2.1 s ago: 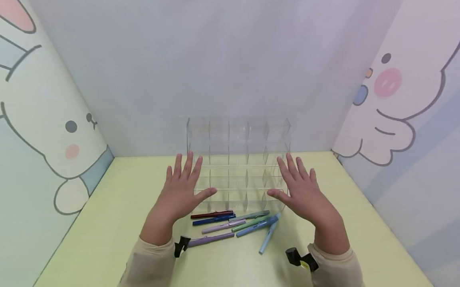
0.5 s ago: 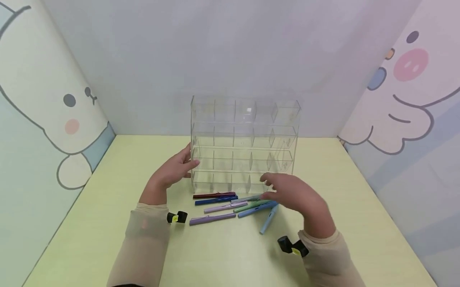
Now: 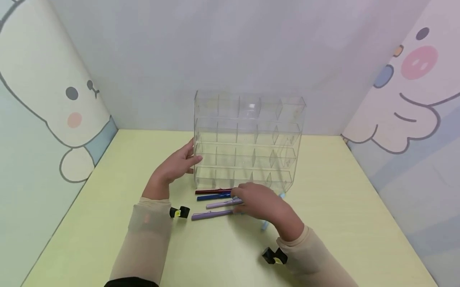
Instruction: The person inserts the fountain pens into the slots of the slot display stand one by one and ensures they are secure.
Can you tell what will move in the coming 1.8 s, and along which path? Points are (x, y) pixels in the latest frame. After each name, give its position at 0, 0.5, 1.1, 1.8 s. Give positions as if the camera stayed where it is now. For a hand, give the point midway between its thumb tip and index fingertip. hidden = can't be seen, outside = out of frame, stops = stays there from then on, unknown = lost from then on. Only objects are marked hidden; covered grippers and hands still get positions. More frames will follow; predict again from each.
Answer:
purple fountain pen: (214, 214) (214, 214) (199, 218) (227, 198)
right hand: (233, 210) (203, 219) (199, 221) (215, 195)

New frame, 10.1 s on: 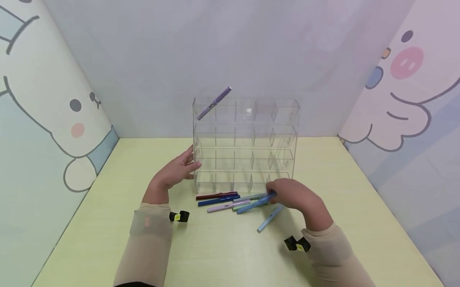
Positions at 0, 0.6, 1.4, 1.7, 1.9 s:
medium blue fountain pen: (257, 203) (259, 180) (265, 154) (269, 129) (269, 113)
right hand: (271, 204) (264, 173) (279, 138) (284, 113) (286, 98)

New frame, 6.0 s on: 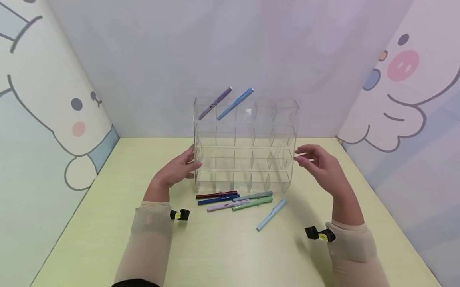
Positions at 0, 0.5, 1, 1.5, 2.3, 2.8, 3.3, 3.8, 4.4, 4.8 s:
pale blue fountain pen: (272, 215) (272, 215) (272, 215) (288, 218) (285, 208) (276, 192) (277, 172) (280, 161) (285, 147) (291, 120)

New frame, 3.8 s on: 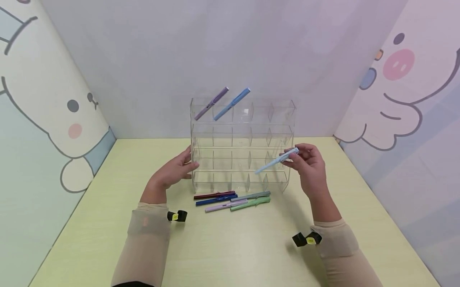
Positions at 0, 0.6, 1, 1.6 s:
pale blue fountain pen: (277, 161) (282, 147) (287, 120) (284, 93)
right hand: (296, 151) (307, 140) (314, 113) (310, 82)

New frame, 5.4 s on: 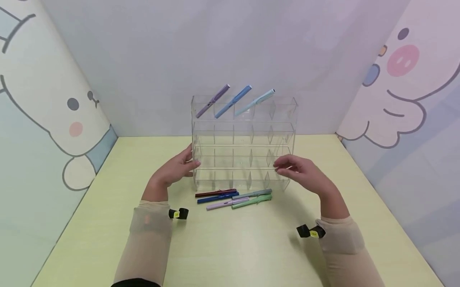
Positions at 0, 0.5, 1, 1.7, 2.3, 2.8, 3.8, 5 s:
light green fountain pen: (252, 203) (252, 203) (252, 204) (252, 206) (263, 195) (270, 179) (291, 146) (308, 90)
right hand: (278, 170) (269, 202) (267, 203) (267, 203) (266, 189) (278, 165) (313, 139) (334, 77)

